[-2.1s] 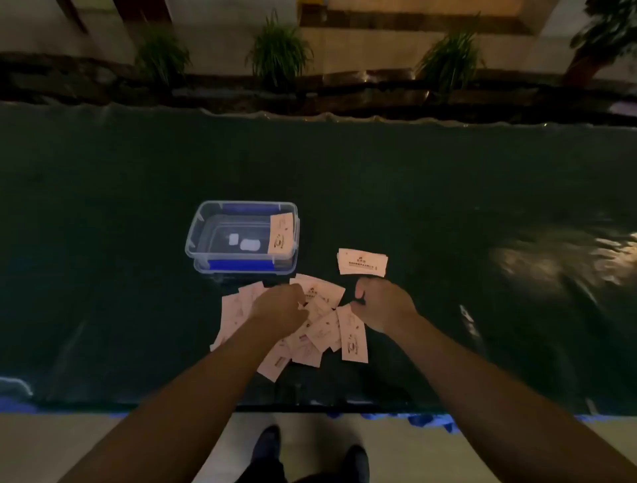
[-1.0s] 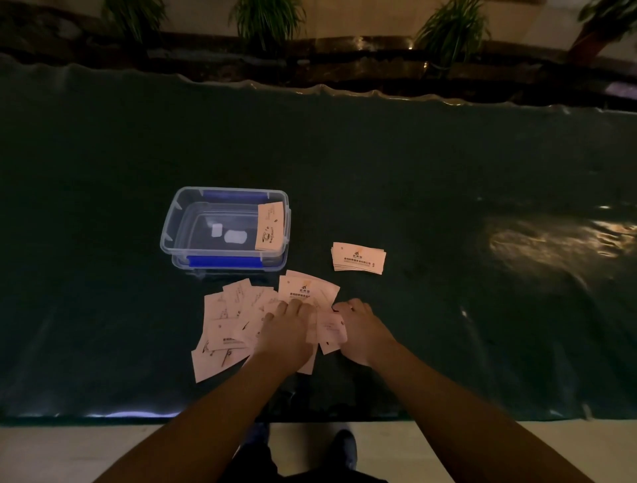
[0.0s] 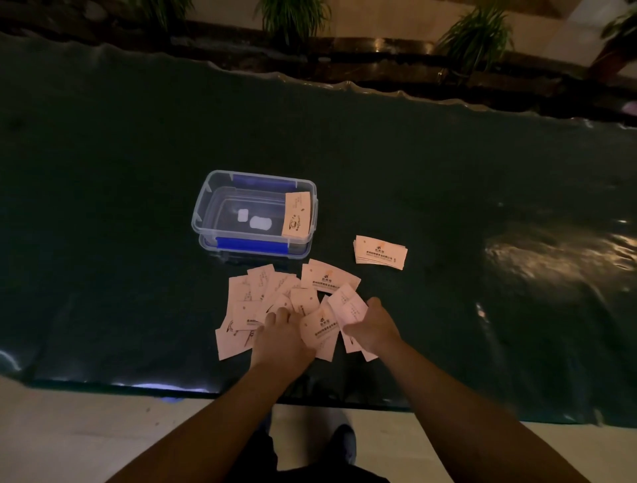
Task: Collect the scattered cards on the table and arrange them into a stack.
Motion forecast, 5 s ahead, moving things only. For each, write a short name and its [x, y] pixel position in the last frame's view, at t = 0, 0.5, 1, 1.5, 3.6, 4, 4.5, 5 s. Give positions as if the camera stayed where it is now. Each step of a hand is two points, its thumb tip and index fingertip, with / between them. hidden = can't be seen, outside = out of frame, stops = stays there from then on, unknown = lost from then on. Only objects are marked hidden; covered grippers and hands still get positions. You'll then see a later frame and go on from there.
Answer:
bunch of pink cards: [346, 307] [334, 331] [323, 334] [348, 317] [333, 283] [344, 306] [315, 316] [336, 329]
left hand: [314, 345]/[299, 314] [317, 342]/[314, 309] [311, 350]/[303, 321] [314, 346]/[306, 314] [325, 289]/[318, 287] [297, 313]/[283, 302] [309, 324]/[308, 308] [300, 338]/[295, 324]
right hand: [344, 330]/[363, 307] [346, 352]/[337, 316] [349, 347]/[323, 315] [348, 344]/[358, 320] [335, 305]/[350, 279] [340, 305]/[354, 288] [314, 321]/[322, 306] [334, 328]/[348, 314]

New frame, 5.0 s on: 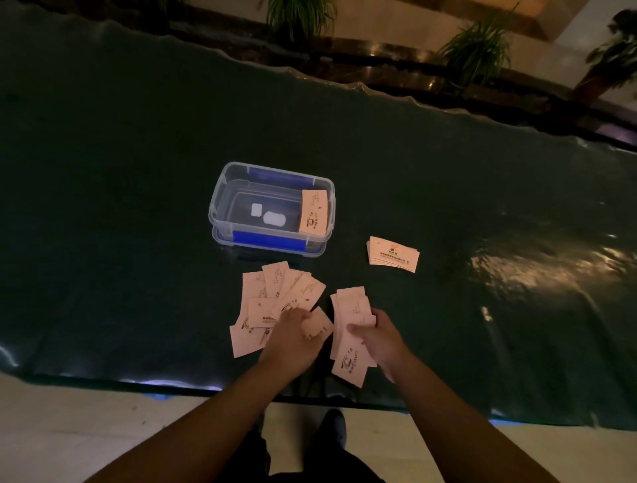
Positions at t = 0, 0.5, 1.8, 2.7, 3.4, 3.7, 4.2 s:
bunch of pink cards: [352, 329] [354, 338] [332, 308] [331, 305] [320, 320] [304, 317] [311, 301]
left hand: [319, 337]/[313, 322] [312, 361]/[317, 325] [286, 309]/[276, 285] [324, 324]/[322, 302] [293, 345]/[294, 343] [306, 331]/[301, 321] [266, 317]/[249, 297]
right hand: [350, 328]/[362, 314] [349, 340]/[352, 329] [324, 308]/[326, 293] [323, 306]/[333, 301] [315, 322]/[315, 308] [303, 324]/[305, 306] [308, 298]/[312, 289]

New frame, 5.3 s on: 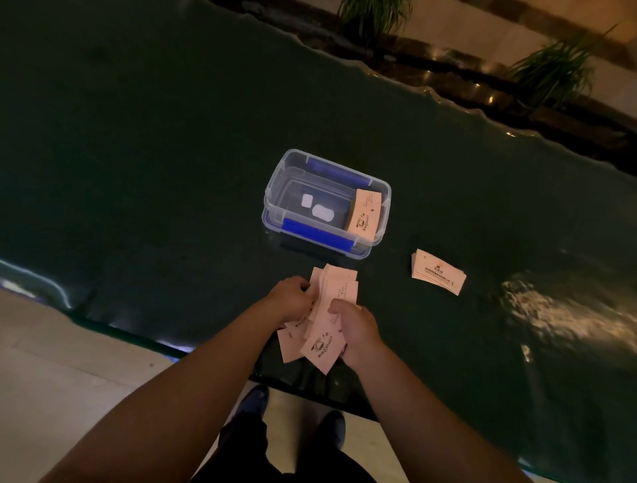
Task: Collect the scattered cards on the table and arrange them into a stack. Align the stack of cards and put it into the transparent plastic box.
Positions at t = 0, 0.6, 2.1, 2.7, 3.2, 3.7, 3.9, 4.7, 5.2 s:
bunch of pink cards: [327, 315] [326, 311] [421, 264] [467, 274] [450, 267] [446, 266] [447, 265] [452, 296] [454, 289]
left hand: [316, 294]/[312, 287] [331, 284]/[331, 303] [435, 280]/[428, 255] [485, 274]/[464, 274] [466, 254]/[421, 283] [453, 254]/[408, 240] [456, 257]/[413, 240] [473, 285]/[432, 245] [481, 293]/[437, 265]
right hand: [328, 311]/[333, 306] [326, 295]/[336, 292] [443, 299]/[445, 279] [486, 281]/[487, 270] [462, 269]/[471, 263] [454, 263]/[472, 259] [451, 265]/[464, 258] [460, 298]/[440, 301] [454, 309]/[438, 287]

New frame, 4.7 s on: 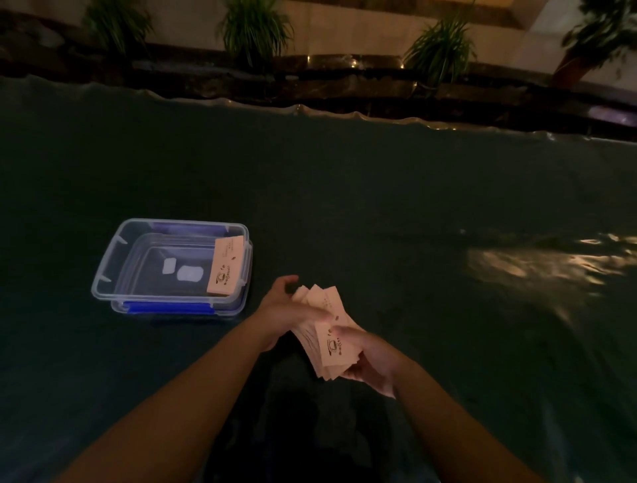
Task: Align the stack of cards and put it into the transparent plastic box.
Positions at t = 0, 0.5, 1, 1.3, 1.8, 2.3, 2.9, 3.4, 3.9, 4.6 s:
bunch of pink cards: [327, 332] [321, 327] [314, 307] [308, 320] [307, 320] [305, 324] [300, 324] [302, 322] [307, 320] [310, 332]
left hand: [333, 320]/[303, 278] [337, 329]/[309, 300] [320, 349]/[308, 287] [319, 359]/[296, 285] [319, 359]/[293, 283] [315, 359]/[300, 293] [312, 358]/[297, 291] [311, 354]/[302, 302] [304, 351]/[305, 309] [298, 365]/[284, 302]
right hand: [330, 334]/[326, 337] [317, 353]/[313, 325] [299, 343]/[312, 295] [303, 356]/[316, 295] [303, 361]/[318, 295] [302, 360]/[320, 298] [295, 359]/[311, 292] [300, 364]/[306, 306] [311, 358]/[319, 320] [318, 360]/[342, 301]

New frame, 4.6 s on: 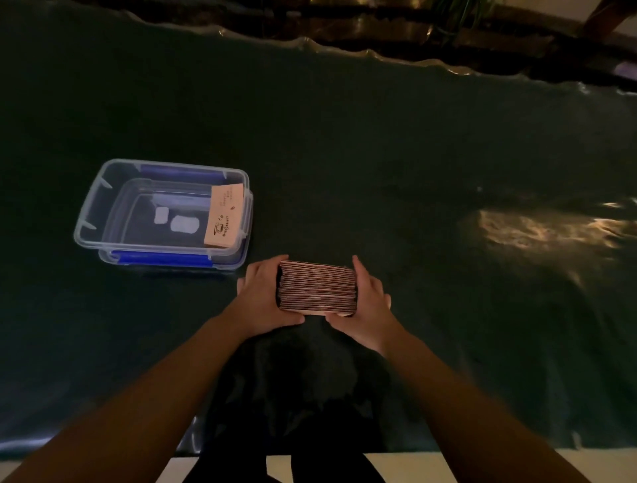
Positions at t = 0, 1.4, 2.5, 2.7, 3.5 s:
bunch of pink cards: [317, 289] [321, 291] [220, 209] [175, 188] [163, 213]
left hand: [304, 321]/[289, 256] [308, 318]/[290, 264] [211, 206]/[211, 182] [161, 177]/[168, 167] [159, 195]/[161, 201]
right hand: [324, 316]/[351, 257] [335, 318]/[352, 270] [219, 235]/[244, 203] [173, 197]/[187, 168] [159, 204]/[175, 211]

